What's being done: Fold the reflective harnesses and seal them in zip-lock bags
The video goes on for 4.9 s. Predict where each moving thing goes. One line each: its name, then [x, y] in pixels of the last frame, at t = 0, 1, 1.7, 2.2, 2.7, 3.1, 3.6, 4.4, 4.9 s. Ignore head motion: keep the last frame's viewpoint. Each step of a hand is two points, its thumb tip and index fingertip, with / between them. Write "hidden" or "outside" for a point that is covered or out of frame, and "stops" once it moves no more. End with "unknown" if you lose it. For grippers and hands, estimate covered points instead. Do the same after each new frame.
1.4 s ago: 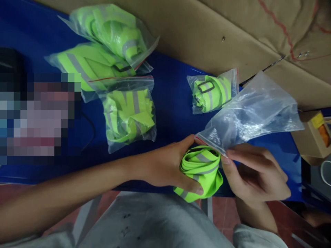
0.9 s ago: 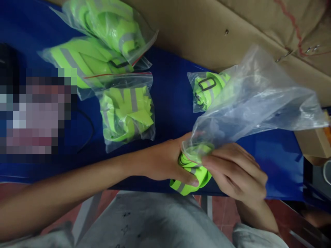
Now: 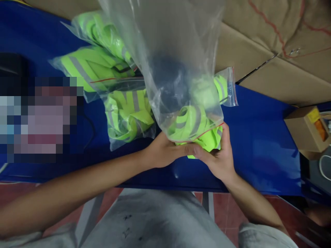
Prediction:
neon green reflective harness: [195, 131] [205, 128] [203, 126] [196, 127] [197, 128] [193, 125] [192, 124] [189, 122] [180, 121]
clear zip-lock bag: [176, 62] [184, 53] [158, 82] [152, 82] [157, 84] [164, 95] [166, 93] [171, 106] [169, 108]
left hand: [207, 151]/[211, 134] [194, 121]/[196, 99] [205, 140]/[199, 109] [200, 131]/[194, 106] [202, 133]/[201, 115] [205, 135]/[204, 112] [206, 139]/[205, 123] [192, 126]/[203, 126] [185, 114]/[199, 117]
right hand: [190, 153]/[210, 118] [200, 141]/[211, 117] [207, 137]/[215, 114] [202, 134]/[205, 120] [203, 136]/[214, 115] [203, 129]/[209, 124] [200, 127]/[209, 130] [195, 138]/[206, 126] [190, 140]/[188, 131]

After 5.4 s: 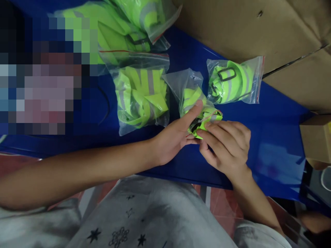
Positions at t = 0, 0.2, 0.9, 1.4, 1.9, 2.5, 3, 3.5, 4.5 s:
neon green reflective harness: [199, 114] [200, 114] [194, 111] [207, 119] [223, 117] [218, 115] [212, 112] [216, 134] [222, 165]
clear zip-lock bag: [190, 96] [189, 96] [188, 101] [199, 95] [214, 101] [214, 103] [210, 110] [213, 131] [221, 151]
left hand: [206, 103]/[221, 119] [205, 100]/[219, 117] [206, 111]/[221, 120] [220, 130]/[223, 121] [226, 143]/[219, 126] [205, 132]/[196, 131] [204, 145]/[199, 150] [207, 138]/[237, 121] [248, 156]/[244, 108]
right hand: [201, 140]/[197, 134] [202, 140]/[197, 134] [204, 136]/[197, 130] [204, 144]/[235, 100] [222, 126]/[230, 117] [214, 128]/[230, 118] [208, 125]/[227, 119] [217, 144]/[225, 121] [245, 173]/[234, 129]

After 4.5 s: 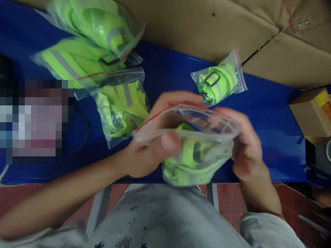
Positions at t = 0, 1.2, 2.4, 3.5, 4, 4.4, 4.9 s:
neon green reflective harness: [192, 157] [179, 161] [177, 173] [179, 159] [180, 153] [182, 155] [183, 159]
clear zip-lock bag: [190, 145] [179, 154] [179, 169] [180, 153] [181, 148] [182, 149] [183, 153]
left hand: [189, 144]/[201, 101] [196, 138]/[200, 133] [199, 158]/[194, 158] [188, 129]/[190, 138] [183, 120]/[188, 130] [183, 120]/[189, 132] [191, 134]/[192, 134]
right hand: [219, 160]/[208, 122] [190, 156]/[193, 153] [197, 153]/[190, 142] [203, 146]/[205, 146] [206, 140]/[211, 138] [202, 138]/[207, 139] [199, 139]/[204, 140]

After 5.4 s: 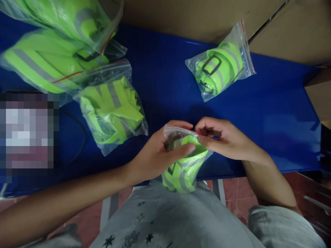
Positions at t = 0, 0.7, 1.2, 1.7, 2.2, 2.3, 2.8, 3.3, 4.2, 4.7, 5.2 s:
neon green reflective harness: [184, 165] [184, 170] [183, 173] [179, 178] [199, 170] [206, 158] [202, 135] [137, 65] [133, 57] stops
clear zip-lock bag: [185, 160] [184, 165] [183, 170] [179, 174] [200, 167] [208, 156] [208, 132] [141, 66] [137, 57] stops
bagged rolled harness with black buckle: [221, 67] [221, 67] [221, 67] [221, 67] [221, 67] [221, 67] [221, 67] [221, 67] [200, 102] [191, 107] [193, 108]
left hand: [196, 145]/[194, 132] [201, 156]/[194, 126] [203, 162]/[197, 124] [204, 167]/[200, 123] [210, 182]/[204, 132] [207, 190]/[204, 133] [195, 166]/[194, 107] [138, 92]/[131, 54] [202, 145]/[202, 135] [196, 146]/[187, 149] [197, 145]/[188, 150]
right hand: [197, 141]/[199, 140] [191, 143]/[194, 142] [187, 146]/[192, 146] [182, 146]/[185, 145] [200, 133]/[200, 134] [214, 119]/[215, 119] [265, 91]/[261, 108] [206, 112]/[204, 114] [226, 116]/[218, 118] [200, 141]/[200, 145] [203, 140]/[204, 148]

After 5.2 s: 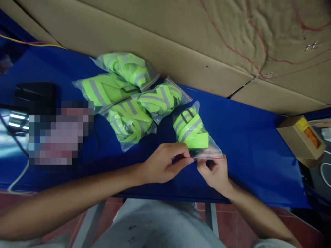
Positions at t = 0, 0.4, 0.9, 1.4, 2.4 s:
bagged rolled harness with black buckle: [193, 132] [193, 129] [196, 127] [200, 130] [203, 132]
left hand: [194, 159]/[187, 164] [193, 158]/[189, 161] [173, 136]/[174, 136] [174, 124]/[168, 122] [187, 145]/[181, 133]
right hand: [199, 158]/[200, 164] [194, 159]/[191, 162] [218, 138]/[209, 136] [221, 126]/[214, 131] [239, 126]/[235, 128]

